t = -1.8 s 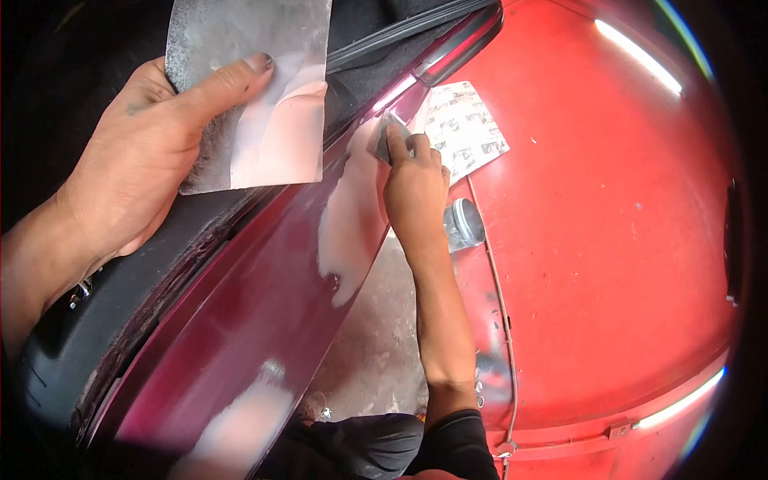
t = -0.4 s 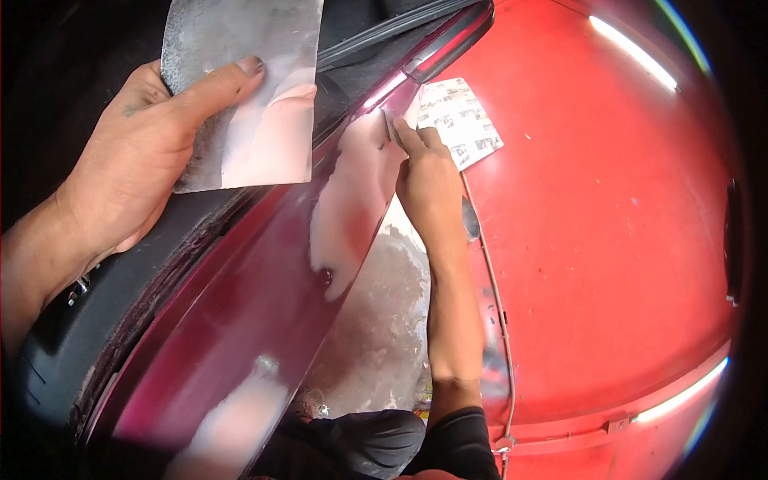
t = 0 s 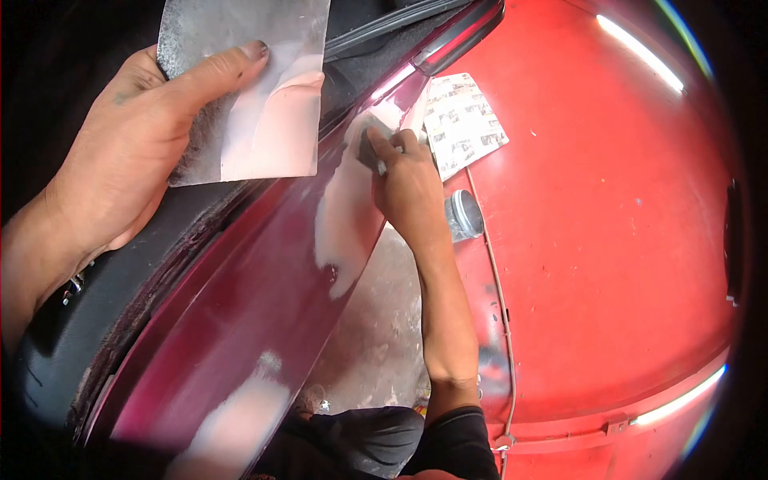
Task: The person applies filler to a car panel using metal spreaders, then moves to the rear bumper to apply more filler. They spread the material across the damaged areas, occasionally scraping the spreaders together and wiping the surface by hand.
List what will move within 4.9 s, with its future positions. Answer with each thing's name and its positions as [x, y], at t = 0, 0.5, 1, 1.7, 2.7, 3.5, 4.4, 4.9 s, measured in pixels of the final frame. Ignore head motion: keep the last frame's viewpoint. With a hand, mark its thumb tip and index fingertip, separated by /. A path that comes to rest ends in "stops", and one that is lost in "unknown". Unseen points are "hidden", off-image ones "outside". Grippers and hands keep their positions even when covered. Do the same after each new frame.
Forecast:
large metal spreader with pink filler: [244, 84] [249, 61] [253, 63] [240, 64] [246, 77] [256, 63] [259, 64] [234, 53]
small dark metal spreader: [374, 142] [412, 135] [381, 163] [383, 125] [366, 163] [415, 190] [406, 194] [379, 178]
left hand: [266, 50]/[285, 71] [270, 44]/[289, 78] [268, 45]/[290, 82] [256, 39]/[284, 67] [268, 46]/[288, 68] [258, 45]/[268, 60] [278, 50]/[297, 90] [252, 31]/[277, 65]
right hand: [391, 168]/[375, 132] [433, 194]/[411, 148] [371, 213]/[352, 138] [415, 156]/[393, 122] [391, 187]/[363, 155] [434, 230]/[422, 183] [403, 223]/[395, 154] [434, 234]/[397, 178]

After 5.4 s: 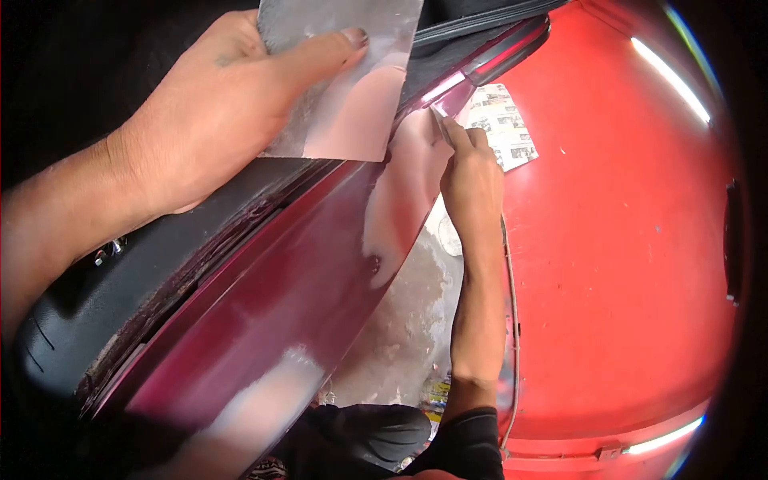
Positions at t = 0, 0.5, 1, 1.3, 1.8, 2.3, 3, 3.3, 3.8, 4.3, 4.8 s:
large metal spreader with pink filler: [336, 70] [336, 78] [338, 80] [336, 82] [339, 84] [344, 75] [336, 88] [334, 90] [347, 54] [347, 62] [462, 167]
small dark metal spreader: [442, 127] [421, 140] [431, 136] [421, 143] [409, 154] [447, 129] [412, 149] [409, 170] [487, 209] [448, 325] [499, 284]
left hand: [364, 44]/[368, 75] [361, 48]/[369, 74] [361, 51]/[364, 76] [359, 52]/[362, 77] [361, 51]/[364, 77] [401, 51]/[386, 74] [350, 54]/[356, 72] [352, 51]/[355, 71] [363, 40]/[354, 63] [356, 42]/[347, 56] [480, 167]/[453, 180]
right hand: [466, 156]/[451, 124] [440, 162]/[431, 135] [439, 161]/[439, 127] [428, 168]/[425, 133] [429, 184]/[413, 151] [470, 159]/[458, 123] [430, 176]/[417, 144] [433, 201]/[409, 159] [494, 246]/[487, 203] [444, 339]/[449, 321] [484, 294]/[513, 269]

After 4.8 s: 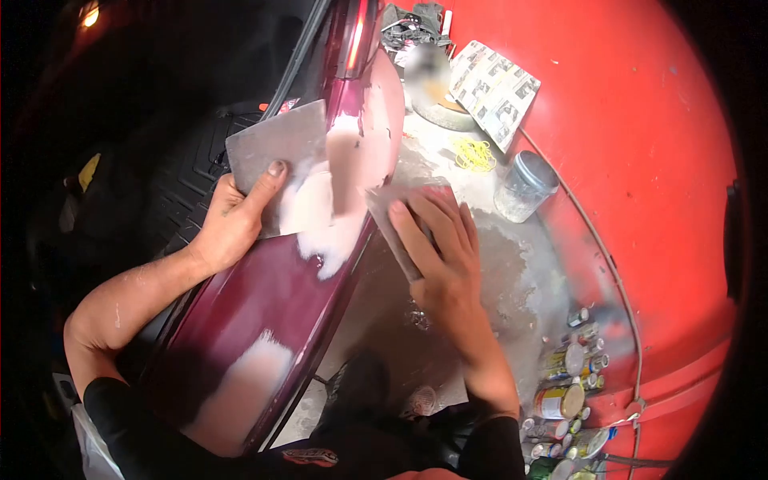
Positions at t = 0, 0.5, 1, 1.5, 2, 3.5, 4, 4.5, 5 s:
large metal spreader with pink filler: [282, 169] [225, 101] [239, 107] [224, 137] [240, 143] [241, 144] [242, 145] [243, 147] [239, 143]
small dark metal spreader: [408, 226] [356, 197] [375, 159] [384, 123] [355, 132] [348, 143] [340, 159] [328, 178] [347, 194]
left hand: [279, 163]/[299, 177] [205, 86]/[254, 87] [247, 98]/[271, 93] [226, 117]/[247, 119] [234, 122]/[252, 128] [237, 124]/[256, 128] [237, 124]/[255, 129] [237, 126]/[258, 131] [239, 128]/[257, 137]
right hand: [411, 243]/[398, 206] [376, 236]/[340, 199] [386, 191]/[355, 148] [416, 151]/[378, 122] [381, 142]/[359, 124] [365, 156]/[345, 130] [358, 173]/[333, 149] [361, 187]/[321, 170] [382, 194]/[334, 184]

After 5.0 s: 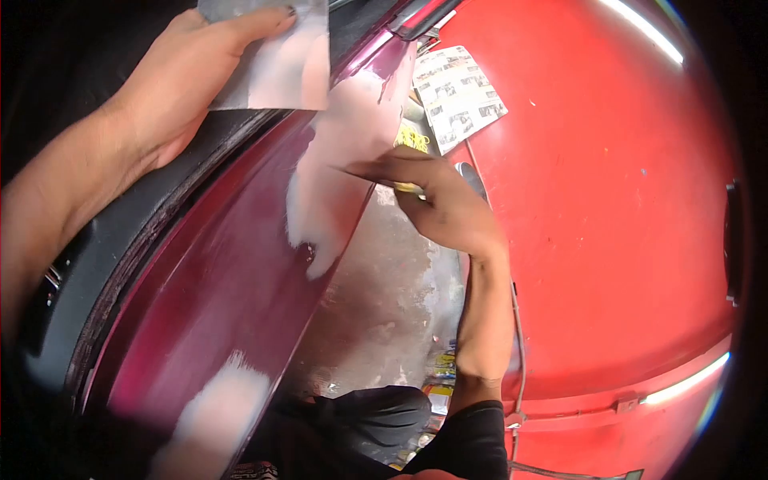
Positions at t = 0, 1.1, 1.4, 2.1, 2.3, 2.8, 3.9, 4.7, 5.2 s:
large metal spreader with pink filler: [269, 41] [274, 50] [273, 42] [276, 51] [276, 55] [278, 67] [338, 15] [253, 38] [257, 40]
small dark metal spreader: [366, 175] [373, 160] [398, 164] [357, 109] [350, 122] [339, 141] [447, 94] [370, 92] [363, 100]
left hand: [293, 18]/[295, 46] [298, 21]/[299, 40] [306, 17]/[299, 37] [299, 12]/[304, 36] [298, 13]/[309, 17] [301, 13]/[310, 12] [372, 9]/[370, 27] outside outside
right hand: [407, 191]/[359, 157] [386, 181]/[363, 140] [416, 187]/[388, 153] [369, 136]/[358, 94] [363, 146]/[345, 103] [367, 162]/[333, 124] [448, 148]/[443, 83] [397, 123]/[378, 89] [372, 125]/[369, 88]

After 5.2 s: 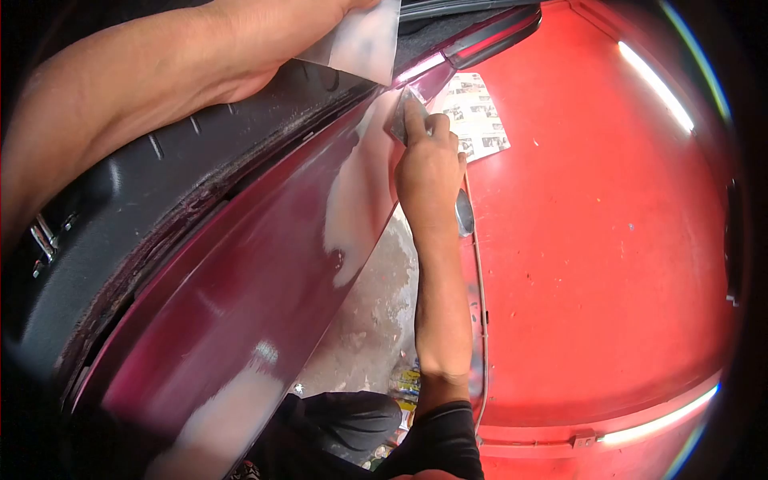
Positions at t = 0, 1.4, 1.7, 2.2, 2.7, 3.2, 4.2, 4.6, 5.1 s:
large metal spreader with pink filler: [352, 30] [357, 47] [354, 46] [356, 25] [357, 48] [359, 35] [370, 6] [350, 1] outside
small dark metal spreader: [406, 116] [382, 163] [384, 185] [418, 139] [404, 198] [404, 155] [404, 333] [389, 312] [366, 269]
left hand: outside outside outside [387, 4]/[376, 25] outside [393, 4]/[382, 20] [394, 6]/[378, 15] [367, 0]/[354, 8] outside
right hand: [409, 143]/[414, 106] [407, 194]/[377, 146] [415, 213]/[381, 167] [422, 168]/[422, 132] [416, 214]/[398, 173] [404, 175]/[402, 140] [407, 326]/[405, 322] [391, 318]/[394, 301] [365, 278]/[368, 259]

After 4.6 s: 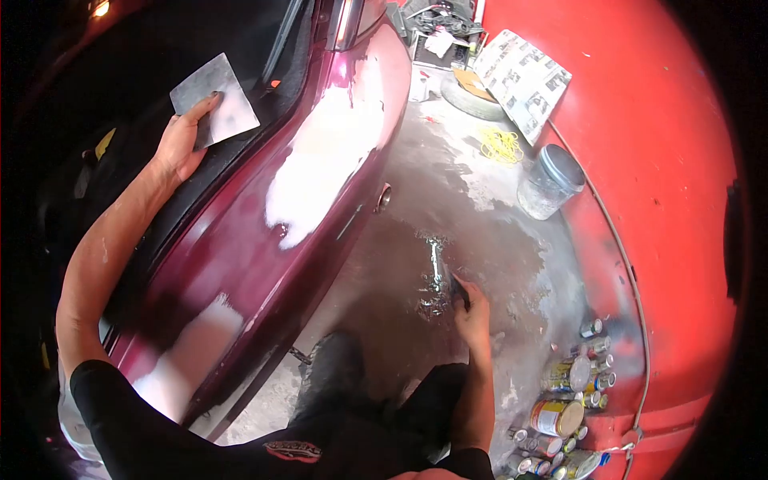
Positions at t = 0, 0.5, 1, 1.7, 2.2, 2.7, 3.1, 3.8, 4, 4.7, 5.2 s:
large metal spreader with pink filler: [215, 101] [203, 104] [207, 110] [225, 112] [228, 111] [229, 113] [230, 111] [227, 107] [221, 107] [213, 98] [217, 96]
small dark metal spreader: [457, 289] [450, 259] [449, 129] [354, 103] [377, 110] [372, 115] [360, 117] [357, 128] [412, 137] [400, 317] [431, 290]
left hand: [215, 96]/[226, 97] [204, 98]/[210, 99] [201, 100]/[208, 101] [216, 92]/[224, 89] [218, 93]/[224, 86] [219, 93]/[224, 85] [221, 93]/[226, 85] [221, 94]/[233, 98] [221, 94]/[235, 96] [218, 92]/[222, 94] [225, 92]/[236, 94]
right hand: [462, 296]/[458, 276] [453, 268]/[448, 248] [464, 140]/[441, 115] [368, 101]/[343, 87] [396, 117]/[363, 100] [395, 119]/[361, 105] [376, 125]/[352, 106] [376, 138]/[356, 119] [429, 159]/[403, 130] [403, 316]/[403, 311] [438, 284]/[436, 279]

